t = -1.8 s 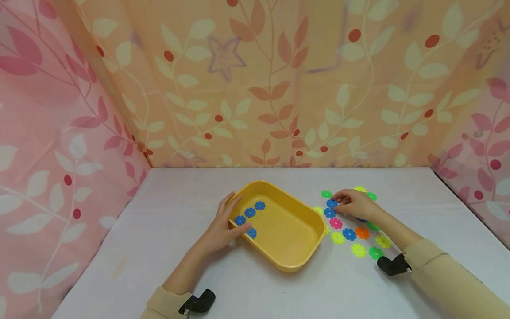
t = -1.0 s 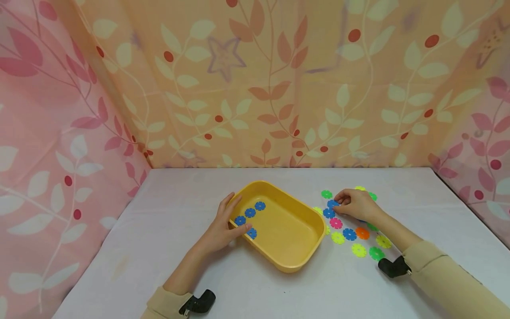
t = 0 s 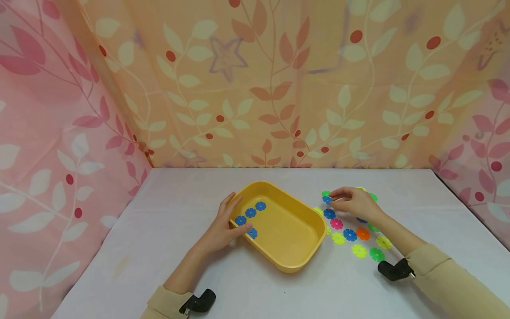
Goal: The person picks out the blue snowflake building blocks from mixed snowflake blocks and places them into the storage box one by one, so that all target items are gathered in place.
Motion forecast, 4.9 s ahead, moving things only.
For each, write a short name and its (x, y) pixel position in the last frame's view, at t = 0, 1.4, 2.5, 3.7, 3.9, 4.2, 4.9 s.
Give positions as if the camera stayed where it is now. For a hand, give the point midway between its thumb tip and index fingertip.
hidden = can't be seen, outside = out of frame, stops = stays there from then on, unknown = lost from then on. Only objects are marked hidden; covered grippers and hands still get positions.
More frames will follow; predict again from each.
blue snowflake block: (328, 200) (263, 221) stops
right hand: (330, 200) (263, 221) (261, 226) (286, 202) (304, 198) (323, 204) (328, 214)

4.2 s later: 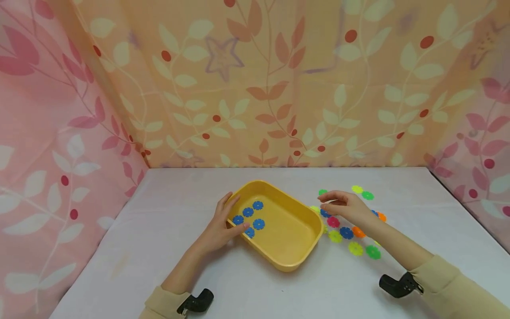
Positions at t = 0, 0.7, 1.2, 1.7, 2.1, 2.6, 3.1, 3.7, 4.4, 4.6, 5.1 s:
blue snowflake block: (325, 213) (326, 212) (327, 212) (327, 212) (326, 211) (326, 212) (323, 203) (276, 203) (270, 217) stops
right hand: (320, 203) (325, 213) (326, 214) (327, 214) (326, 214) (325, 214) (323, 205) (276, 205) (268, 220) stops

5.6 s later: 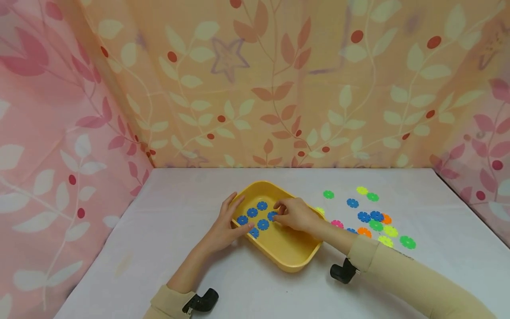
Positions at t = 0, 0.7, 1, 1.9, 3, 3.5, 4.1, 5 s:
blue snowflake block: (364, 216) (364, 216) (364, 216) (364, 217) (360, 217) (340, 207) (292, 215) (269, 241)
right hand: (273, 216) (331, 205) (361, 215) (364, 220) (361, 220) (341, 208) (293, 216) (269, 243)

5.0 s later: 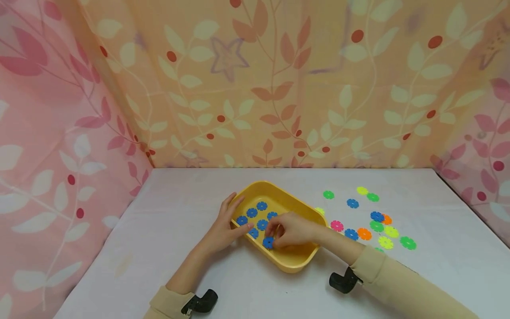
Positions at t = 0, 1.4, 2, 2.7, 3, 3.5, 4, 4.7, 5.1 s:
right hand: (269, 244) (265, 237) (301, 212) (345, 226) (351, 234) (350, 236) stops

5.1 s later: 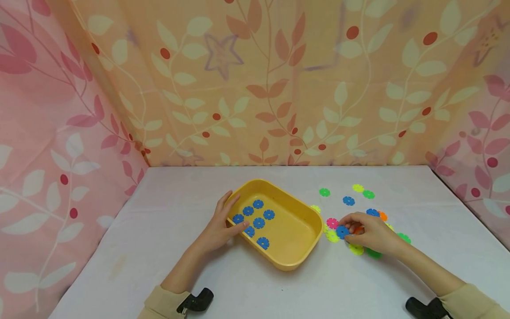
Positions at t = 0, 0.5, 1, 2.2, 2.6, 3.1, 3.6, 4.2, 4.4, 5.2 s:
blue snowflake block: (343, 232) (343, 231) (344, 232) (344, 232) (334, 209) (286, 213) (270, 231) (275, 233) stops
right hand: (342, 234) (339, 233) (338, 235) (341, 234) (329, 211) (282, 215) (267, 234) stops

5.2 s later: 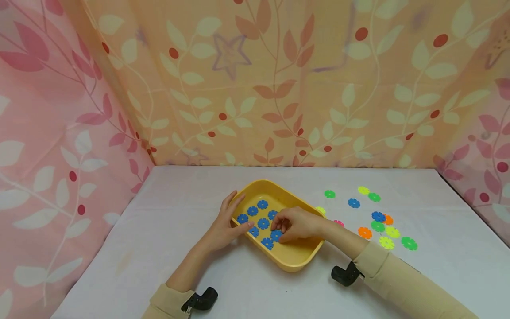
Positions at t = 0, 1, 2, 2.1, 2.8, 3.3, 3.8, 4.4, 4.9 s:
blue snowflake block: (378, 216) (378, 216) (378, 216) (378, 216) (379, 216) (376, 217) (367, 213) (331, 211) (299, 217)
right hand: (275, 237) (290, 213) (376, 213) (377, 214) (377, 217) (375, 218) (367, 213) (332, 211) (300, 218)

